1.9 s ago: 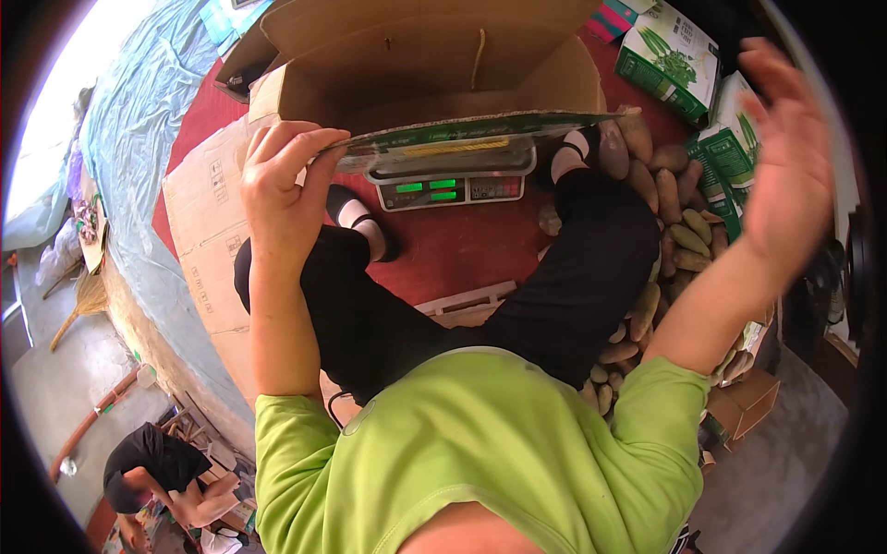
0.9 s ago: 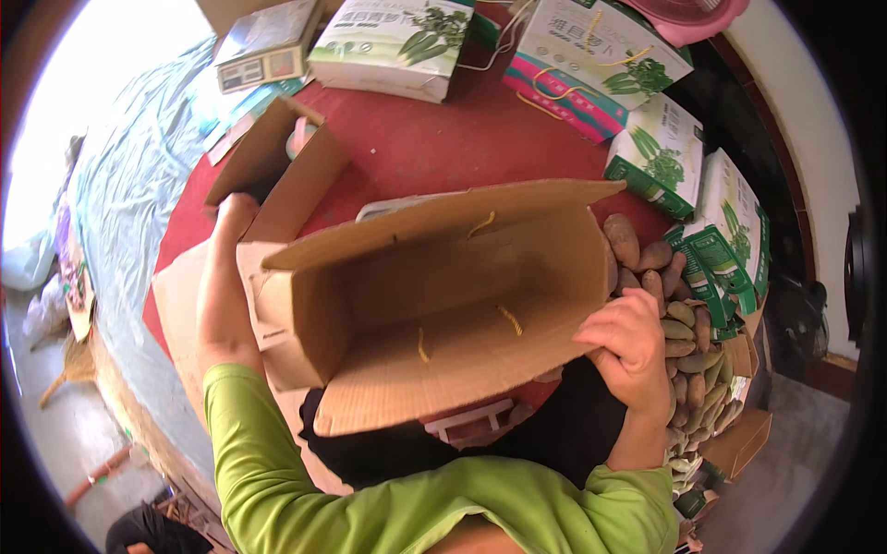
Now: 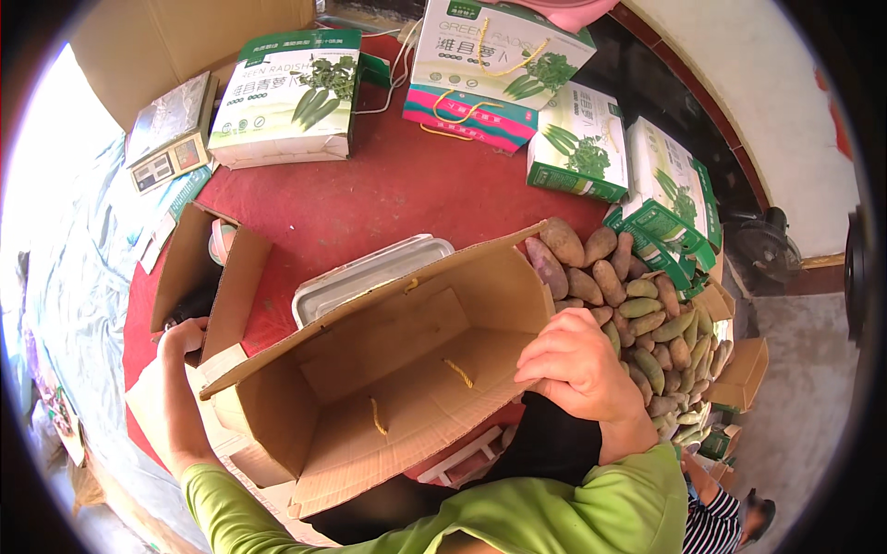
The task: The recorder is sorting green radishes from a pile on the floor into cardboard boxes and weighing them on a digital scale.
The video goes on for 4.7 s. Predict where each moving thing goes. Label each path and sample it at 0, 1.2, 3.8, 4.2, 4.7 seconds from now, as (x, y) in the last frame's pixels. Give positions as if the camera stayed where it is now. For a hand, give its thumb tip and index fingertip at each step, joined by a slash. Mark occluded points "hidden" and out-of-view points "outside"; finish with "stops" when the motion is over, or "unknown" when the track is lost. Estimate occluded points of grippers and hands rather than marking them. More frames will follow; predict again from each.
open cardboard box with green print and yellow handles: (395, 367) (380, 384) (367, 382) stops
left hand: (215, 338)/(216, 325) (225, 321)/(225, 313) (211, 302)/(211, 308) stops

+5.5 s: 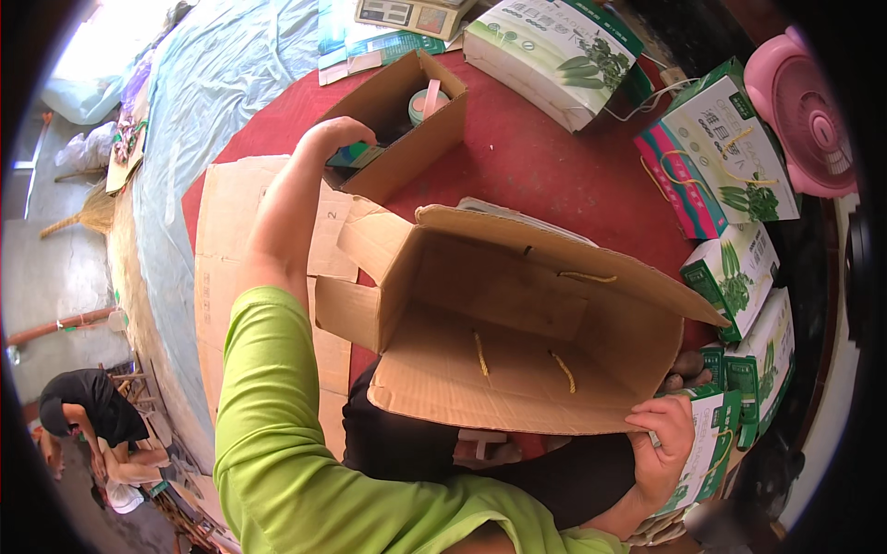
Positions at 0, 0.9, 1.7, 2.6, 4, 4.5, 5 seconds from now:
open cardboard box with green print and yellow handles: (524, 321) (574, 347) (609, 361) (599, 344) (581, 326) (587, 335) (593, 350)
white and green radish gift box: (701, 449) (701, 449) (688, 471) (671, 467) (680, 429) (681, 468) (756, 452)
left hand: (370, 141)/(364, 142) (349, 151)/(352, 153) (475, 439)/(509, 392) (453, 351)/(488, 327) (451, 316)/(478, 289) (460, 325)/(491, 298) (466, 354)/(494, 325)
right hand: (623, 428)/(635, 420) (622, 432)/(628, 427) (692, 418)/(708, 416) (630, 519)/(632, 515) (678, 489)/(683, 483) (682, 509)/(680, 510) (757, 507)/(755, 505)

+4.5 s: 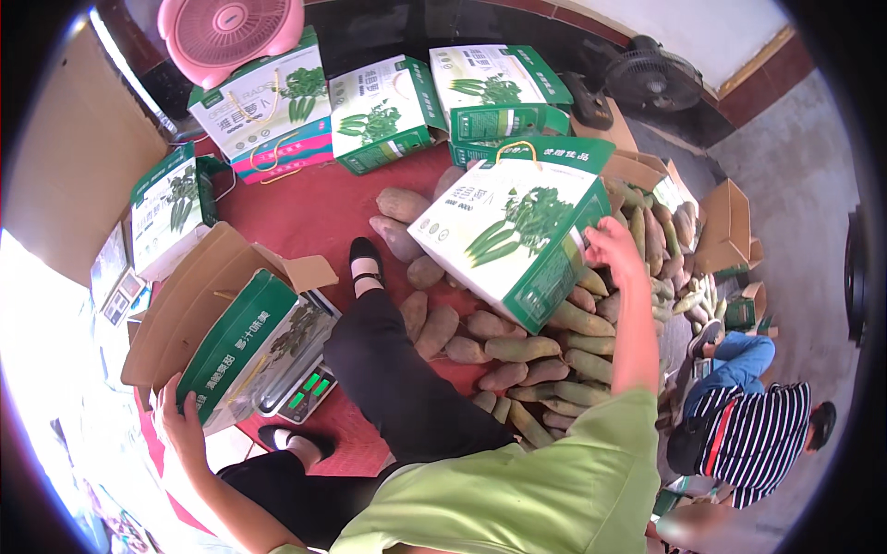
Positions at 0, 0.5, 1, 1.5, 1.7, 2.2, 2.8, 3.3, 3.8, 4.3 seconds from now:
open cardboard box with green print and yellow handles: (229, 330) (220, 335) (224, 325) (229, 334) (229, 336) (225, 343) (216, 348) (211, 357) (226, 353) (230, 347)
white and green radish gift box: (513, 229) (486, 125) (370, 109) (370, 109) (370, 109) (370, 109) (370, 109) hidden hidden hidden
long green radish: (523, 349) (523, 349) (523, 349) (523, 349) (523, 349) (511, 347) (327, 213) (218, 365) hidden hidden
left hand: (187, 398)/(177, 376) (191, 404)/(181, 383) (188, 404)/(181, 384) (193, 415)/(188, 400) (196, 416)/(191, 399) (206, 411)/(202, 404) (215, 413)/(215, 409) (215, 413)/(211, 407) (206, 413)/(204, 407) (204, 410)/(199, 405)
right hand: (586, 229)/(591, 231) (583, 110)/(582, 114) (461, 173)/(461, 163) (479, 364)/(478, 356) (480, 368)/(476, 351) (518, 351)/(516, 334) (354, 227)/(352, 176) (246, 359)/(225, 335) (363, 236)/(358, 215) (482, 348)/(483, 326)

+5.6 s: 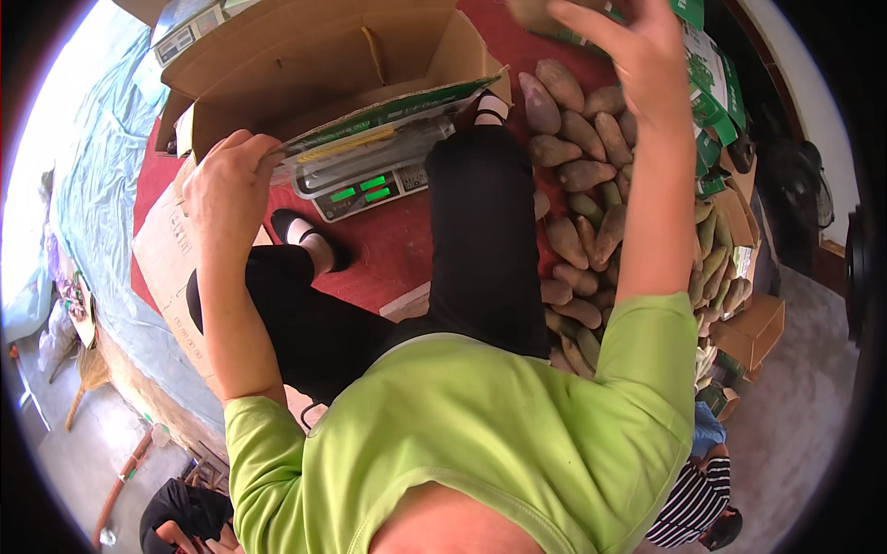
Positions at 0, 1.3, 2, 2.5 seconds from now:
brownish tapered radish: (554, 291) (554, 291) (541, 273) (583, 128)
left hand: (270, 154)/(270, 151) (251, 148)/(247, 137) (257, 148)/(256, 139) (260, 156)/(260, 146)
right hand: (553, 5)/outside (555, 270)/(556, 255) (534, 280)/(539, 271) (563, 144)/(590, 116)

